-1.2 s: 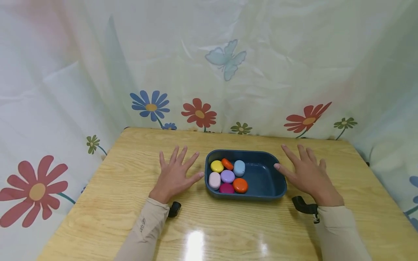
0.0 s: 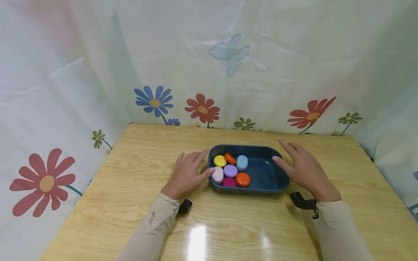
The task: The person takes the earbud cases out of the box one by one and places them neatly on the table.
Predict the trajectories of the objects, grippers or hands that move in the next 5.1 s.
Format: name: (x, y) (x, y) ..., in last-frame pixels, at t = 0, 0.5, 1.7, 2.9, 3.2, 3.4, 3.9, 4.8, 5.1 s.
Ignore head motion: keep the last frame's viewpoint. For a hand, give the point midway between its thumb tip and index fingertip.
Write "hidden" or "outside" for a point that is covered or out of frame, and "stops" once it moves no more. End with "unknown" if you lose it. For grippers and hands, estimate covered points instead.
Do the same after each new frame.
round orange earbud case: (243, 180) (243, 180) (243, 180) (243, 180) (243, 180) (243, 180) (244, 180) (244, 174) (243, 169)
left hand: (220, 159) (225, 163) stops
right hand: (285, 149) (286, 147) (267, 160) (252, 178) (253, 179) (252, 180) (253, 181) (252, 176) (251, 172)

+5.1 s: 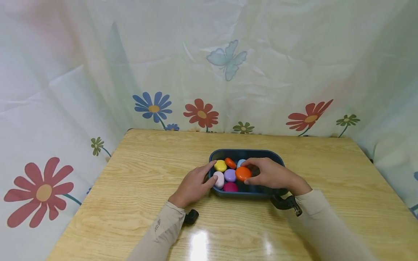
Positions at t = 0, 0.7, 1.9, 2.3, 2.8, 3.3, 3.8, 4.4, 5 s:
round orange earbud case: (243, 173) (249, 166) (280, 158) (294, 156) (304, 159) (311, 162) (315, 165) (317, 166) (319, 166)
right hand: (251, 175) (256, 167) (288, 158) (303, 156) (313, 158) (319, 162) (324, 165) (328, 166) (330, 165)

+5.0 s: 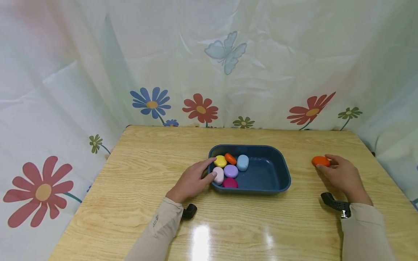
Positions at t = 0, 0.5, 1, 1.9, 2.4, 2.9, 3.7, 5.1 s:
right hand: (332, 160) (336, 157) (326, 154) (298, 146) (282, 144) (264, 149) (245, 152) (238, 159)

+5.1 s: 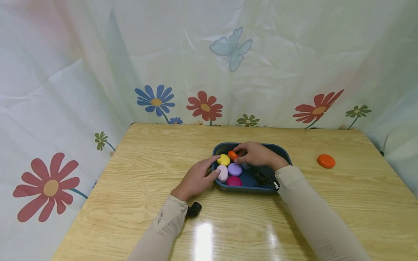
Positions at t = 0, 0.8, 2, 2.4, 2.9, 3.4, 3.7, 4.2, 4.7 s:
round orange earbud case: (233, 156) (233, 155) (252, 146) (255, 145) (261, 145) (264, 146) (268, 146) (274, 145) (284, 148)
right hand: (243, 158) (242, 156) (262, 146) (266, 145) (270, 145) (272, 147) (275, 146) (281, 145) (291, 147)

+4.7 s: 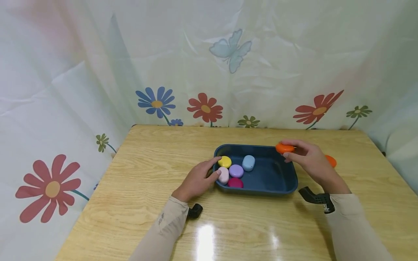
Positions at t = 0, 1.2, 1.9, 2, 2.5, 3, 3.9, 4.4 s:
round orange earbud case: (285, 149) (307, 148) (311, 150) (313, 152) (314, 157) (313, 159) stops
right hand: (291, 148) (315, 148) (321, 151) (321, 152) (323, 157) (322, 160) (324, 156) (312, 149)

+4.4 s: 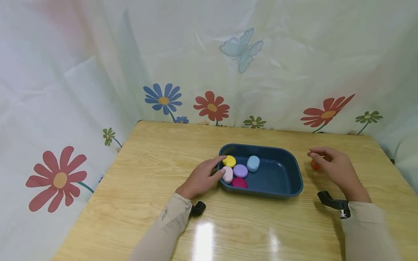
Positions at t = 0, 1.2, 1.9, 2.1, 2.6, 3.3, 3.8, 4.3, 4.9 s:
round purple earbud case: (240, 171) (240, 171) (240, 171) (240, 171) (241, 171) (240, 170) (239, 166) (240, 157) (250, 153)
right hand: (319, 153) (261, 155) (251, 167) (251, 169) (250, 171) (249, 171) (248, 168) (248, 159) (258, 154)

